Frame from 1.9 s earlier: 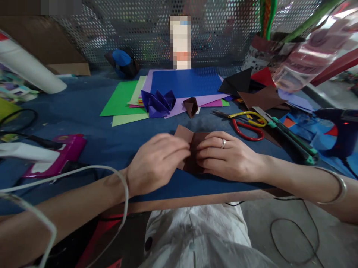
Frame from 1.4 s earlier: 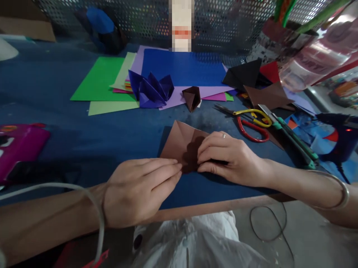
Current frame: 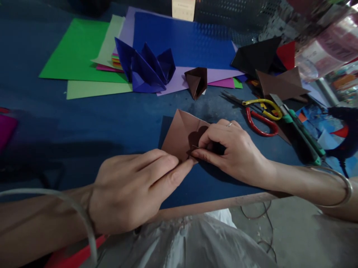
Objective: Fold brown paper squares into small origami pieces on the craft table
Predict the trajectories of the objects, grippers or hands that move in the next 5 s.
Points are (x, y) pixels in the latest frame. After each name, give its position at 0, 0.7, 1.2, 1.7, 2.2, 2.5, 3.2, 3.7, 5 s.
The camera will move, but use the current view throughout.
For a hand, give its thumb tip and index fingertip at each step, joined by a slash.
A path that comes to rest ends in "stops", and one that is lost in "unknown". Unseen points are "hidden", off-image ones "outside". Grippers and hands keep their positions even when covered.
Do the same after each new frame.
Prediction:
left hand: (161, 171)/(192, 166) (181, 173)/(184, 172) (174, 177)/(194, 168) (166, 181)/(193, 169) (167, 179)/(191, 168) (166, 176)/(193, 167) (172, 173)/(195, 170) (177, 173)/(194, 167) (179, 174)/(194, 171)
right hand: (193, 149)/(203, 151) (193, 150)/(203, 150) (192, 152)/(203, 145) (193, 150)/(202, 143) (194, 152)/(204, 145) (196, 150)/(210, 150) (193, 151)/(208, 149) (194, 151)/(207, 144) (202, 156)/(202, 140)

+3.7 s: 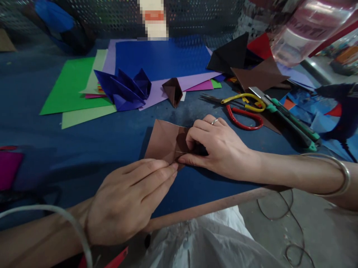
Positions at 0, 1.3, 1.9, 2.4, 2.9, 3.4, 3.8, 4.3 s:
left hand: (159, 182)/(178, 174) (158, 183)/(178, 178) (165, 182)/(177, 178) (163, 181)/(177, 178) (164, 187)/(175, 184) (157, 185)/(177, 180) (165, 184)/(179, 178) (167, 181)/(180, 177)
right hand: (178, 157)/(191, 149) (188, 161)/(185, 145) (202, 152)/(189, 143) (204, 142)/(186, 147) (194, 176)/(189, 178) (193, 177)/(192, 180) (197, 179)/(194, 181) (204, 158)/(202, 163)

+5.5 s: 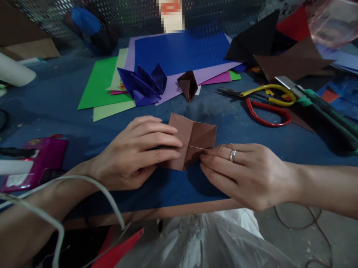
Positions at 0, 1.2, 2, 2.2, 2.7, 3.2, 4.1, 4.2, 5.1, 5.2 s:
brown origami paper sheet: (189, 144) (185, 146) (180, 148) (186, 145) stops
left hand: (160, 153)/(180, 158) (174, 165)/(178, 170) (177, 155)/(177, 160) (180, 151)/(179, 154) (184, 150)/(179, 147) (176, 178)/(184, 167) (178, 183)/(185, 168) (173, 183)/(185, 170) (174, 201)/(187, 174) (170, 203)/(188, 177)
right hand: (215, 177)/(211, 177) (209, 180)/(196, 177) (209, 181)/(195, 176) (208, 182)/(196, 176) (206, 183)/(193, 178) (207, 183)/(196, 179) (205, 180)/(199, 176) stops

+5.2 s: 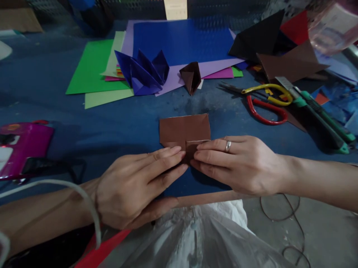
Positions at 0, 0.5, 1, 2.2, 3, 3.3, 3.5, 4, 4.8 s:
left hand: (170, 195)/(188, 169) (172, 198)/(186, 170) (165, 190)/(180, 167) (158, 158)/(164, 142) (181, 159)/(167, 156) (174, 156)/(163, 154) (173, 153)/(159, 149) (162, 143)/(148, 143) (159, 132)/(149, 134)
right hand: (207, 172)/(199, 169) (206, 171)/(198, 169) (204, 174)/(188, 169) (202, 177)/(191, 172) (208, 181)/(187, 170) (206, 184)/(188, 170) (206, 181)/(187, 170) (206, 179)/(186, 169) (206, 183)/(186, 170)

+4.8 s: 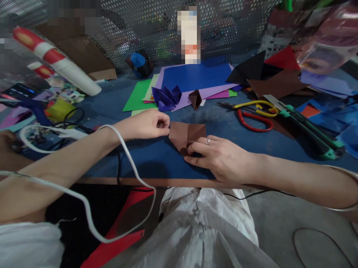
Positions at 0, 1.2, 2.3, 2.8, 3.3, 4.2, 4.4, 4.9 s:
brown origami paper sheet: (187, 137) (191, 130) (189, 140) (188, 139) (189, 139) (189, 137) stops
left hand: (169, 133)/(163, 134) (174, 149)/(187, 148) (177, 163)/(185, 158) (178, 163)/(186, 159) (176, 163)/(185, 159) (180, 166)/(191, 158) stops
right hand: (197, 170)/(185, 161) (202, 130)/(197, 134) (195, 155)/(196, 153) (190, 145)/(196, 145) (192, 145)/(198, 146) (192, 146)/(201, 144) stops

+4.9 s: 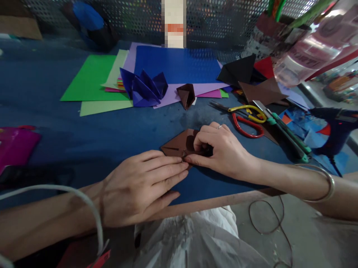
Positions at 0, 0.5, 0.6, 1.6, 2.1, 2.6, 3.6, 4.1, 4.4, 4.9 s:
brown origami paper sheet: (186, 145) (187, 145) (187, 145) (188, 147) (189, 147) (188, 147) (194, 156) (189, 159) (189, 159) (189, 164)
left hand: (176, 187)/(192, 175) (175, 185)/(192, 174) (173, 184)/(191, 174) (179, 187)/(193, 179) (176, 186)/(193, 177) (178, 185)/(192, 177) (169, 174)/(176, 169) (168, 166)/(176, 165) (169, 166)/(175, 164) (171, 173)/(179, 170)
right hand: (186, 156)/(199, 153) (189, 153)/(200, 138) (193, 152)/(202, 136) (188, 162)/(194, 137) (201, 156)/(200, 135) (211, 148)/(202, 132) (213, 145)/(201, 148) (218, 157)/(194, 156) (212, 149)/(184, 143) (204, 172)/(190, 166)

